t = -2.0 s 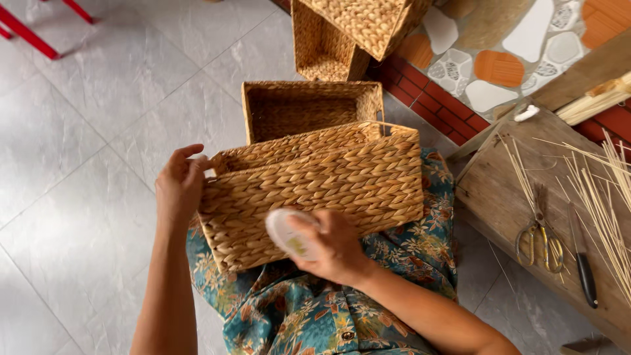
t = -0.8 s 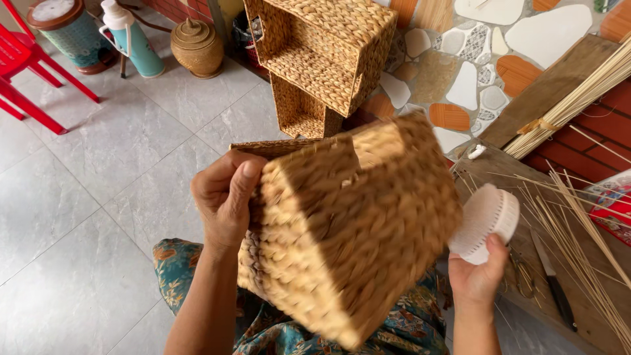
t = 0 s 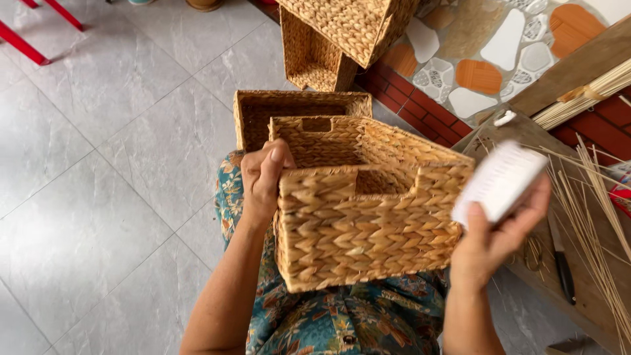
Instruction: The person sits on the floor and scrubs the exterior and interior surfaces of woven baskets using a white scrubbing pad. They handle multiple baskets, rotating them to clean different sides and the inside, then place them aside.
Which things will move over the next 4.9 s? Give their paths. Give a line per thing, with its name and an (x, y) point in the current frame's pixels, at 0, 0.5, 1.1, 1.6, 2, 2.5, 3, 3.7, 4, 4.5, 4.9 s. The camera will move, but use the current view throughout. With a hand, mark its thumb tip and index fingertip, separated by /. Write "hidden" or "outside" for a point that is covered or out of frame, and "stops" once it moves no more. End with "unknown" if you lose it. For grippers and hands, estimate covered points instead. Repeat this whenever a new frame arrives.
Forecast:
woven basket with cutout handles: (367, 205) (356, 200) (364, 196) (351, 198) (361, 199) (359, 199) (358, 200) (359, 204) (364, 203) (351, 203) (361, 205)
white oval scrub brush: (500, 185) (410, 204) (335, 231) (377, 203) (478, 207) (295, 251) (373, 249) (447, 233) (292, 257) (454, 212) (322, 238)
left hand: (282, 146)/(290, 169) (278, 141)/(280, 168) (267, 139)/(275, 165) (259, 138)/(271, 166) (268, 137)/(280, 163) (263, 136)/(275, 162) (261, 138)/(275, 164) (265, 143)/(278, 166) (267, 144)/(280, 166) stops
right hand: (465, 203)/(525, 175) (387, 221)/(428, 182) (331, 249)/(360, 211) (361, 226)/(408, 188) (439, 219)/(505, 199) (295, 270)/(313, 226) (358, 263)/(386, 234) (416, 246)/(473, 219) (295, 279)/(310, 232) (423, 228)/(483, 196) (317, 255)/(345, 212)

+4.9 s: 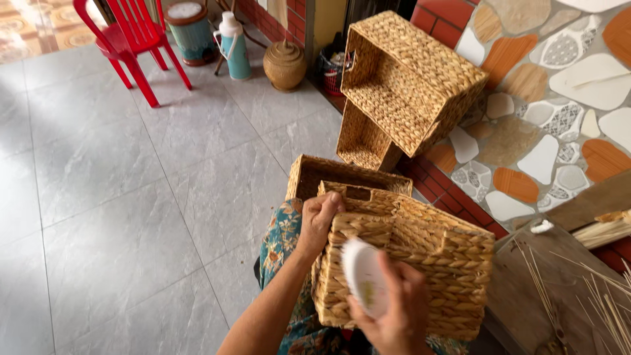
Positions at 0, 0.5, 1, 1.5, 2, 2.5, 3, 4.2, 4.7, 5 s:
woven basket with cutout handles: (404, 258) (400, 263) (402, 265) (407, 270) (400, 270) (400, 264) (402, 271) (399, 257) (409, 259) (396, 259)
white oval scrub brush: (367, 277) (466, 275) (513, 281) (342, 293) (479, 303) (413, 295) (360, 315) (488, 284) (350, 274) (485, 264)
left hand: (337, 191)/(339, 212) (336, 193)/(340, 215) (336, 196)/(343, 216) (332, 194)/(340, 217) (337, 194)/(345, 217) (332, 190)/(341, 214) (333, 188)/(341, 214) (336, 188)/(347, 210) (339, 185)/(352, 206) (341, 191)/(354, 202)
right hand: (357, 294)/(394, 257) (436, 290)/(495, 270) (477, 291)/(543, 272) (338, 316)/(369, 278) (446, 314)/(508, 294) (402, 304)/(435, 270) (352, 335)/(387, 300) (462, 291)/(521, 270) (344, 294)/(373, 252) (456, 275)/(508, 244)

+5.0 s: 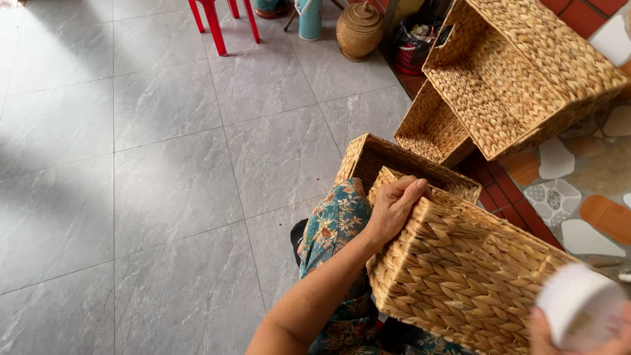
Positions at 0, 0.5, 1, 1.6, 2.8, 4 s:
woven basket with cutout handles: (463, 271) (459, 265) (467, 259) (515, 237) (396, 226) (403, 229)
white oval scrub brush: (582, 309) (453, 272) (525, 267) hidden (453, 193) (408, 202)
left hand: (418, 184)/(427, 198) (381, 185)/(384, 173) (383, 184)/(384, 172) (367, 164)/(376, 159) (325, 174)/(324, 156) (343, 192)/(349, 170)
right hand: (539, 310)/(620, 295) (435, 297)/(484, 250) (522, 298)/(548, 251) outside (438, 205)/(475, 190) (392, 211)/(430, 189)

